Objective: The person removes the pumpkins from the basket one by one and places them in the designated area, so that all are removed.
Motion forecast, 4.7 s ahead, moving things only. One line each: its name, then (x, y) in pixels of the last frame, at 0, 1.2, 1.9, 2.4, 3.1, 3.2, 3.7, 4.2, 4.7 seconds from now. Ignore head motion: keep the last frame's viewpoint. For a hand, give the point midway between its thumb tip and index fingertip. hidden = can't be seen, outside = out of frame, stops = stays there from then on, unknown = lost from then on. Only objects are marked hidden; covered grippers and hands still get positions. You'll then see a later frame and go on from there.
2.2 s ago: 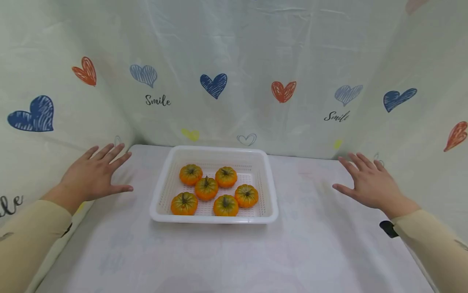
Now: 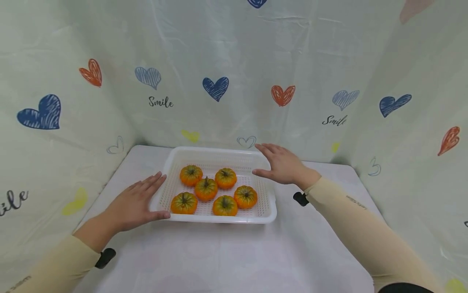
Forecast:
small orange pumpkin: (226, 178) (226, 178) (226, 178) (226, 178) (225, 179) (225, 179) (225, 180) (225, 179) (228, 168)
right hand: (253, 160) (232, 155) (224, 163) (223, 170) (221, 178) (221, 179) (221, 181) (221, 180) (225, 170)

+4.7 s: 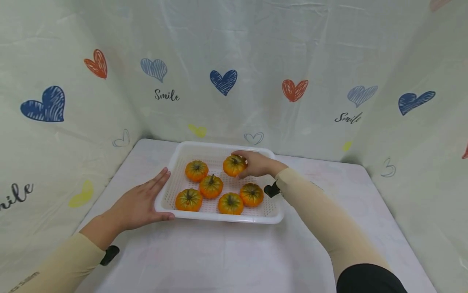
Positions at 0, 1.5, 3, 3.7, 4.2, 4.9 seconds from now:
small orange pumpkin: (235, 165) (292, 167) (286, 168) stops
right hand: (231, 167) (290, 168) (282, 169) (286, 170) (297, 160) (262, 161)

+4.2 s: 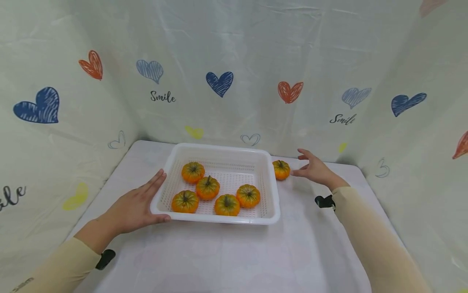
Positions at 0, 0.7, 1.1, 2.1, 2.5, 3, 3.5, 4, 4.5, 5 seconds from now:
small orange pumpkin: (248, 196) (248, 196) (248, 196) (248, 196) (247, 196) (247, 196) (246, 196) (244, 191) (244, 185) (248, 176)
right hand: (293, 161) (259, 162) (247, 173) (242, 195) (243, 198) (243, 200) (241, 200) (240, 195) (239, 188) (241, 178)

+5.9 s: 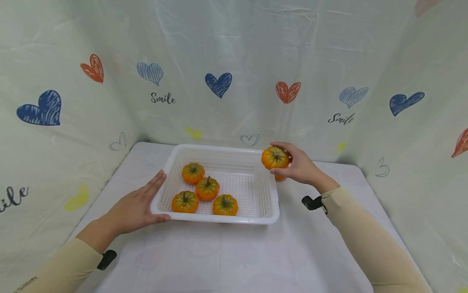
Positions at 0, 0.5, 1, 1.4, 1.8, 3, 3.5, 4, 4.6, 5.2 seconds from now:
small orange pumpkin: (275, 158) (290, 157) (303, 160) (306, 168) (305, 170) (300, 170) stops
right hand: (269, 159) (285, 156) (298, 159) (302, 168) (301, 170) (298, 169) (298, 169) (302, 170) (294, 156) (258, 167)

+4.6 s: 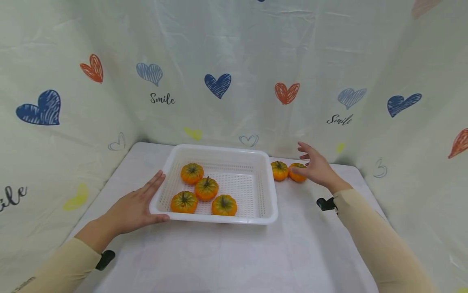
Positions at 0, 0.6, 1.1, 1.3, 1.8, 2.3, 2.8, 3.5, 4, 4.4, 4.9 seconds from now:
small orange pumpkin: (224, 206) (224, 206) (224, 206) (224, 206) (224, 206) (224, 206) (223, 205) (222, 204) (224, 200) (227, 181) (249, 158)
right hand: (293, 156) (257, 167) (235, 177) (228, 183) (224, 195) (222, 205) (222, 208) (219, 209) (220, 202) (223, 183) (246, 158)

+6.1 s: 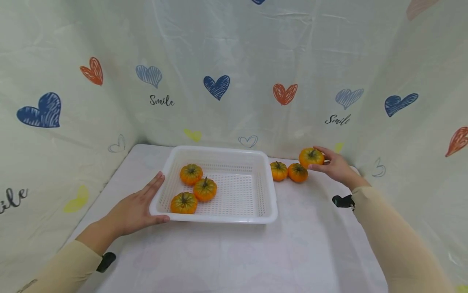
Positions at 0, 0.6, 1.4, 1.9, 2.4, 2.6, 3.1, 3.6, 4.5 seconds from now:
small orange pumpkin: (312, 159) (320, 163) (322, 170) (319, 174) (318, 174) (318, 174) (317, 174) (318, 175) hidden
right hand: (310, 156) (320, 161) (323, 169) (320, 173) (319, 173) (319, 173) (321, 175) (331, 170) (254, 137)

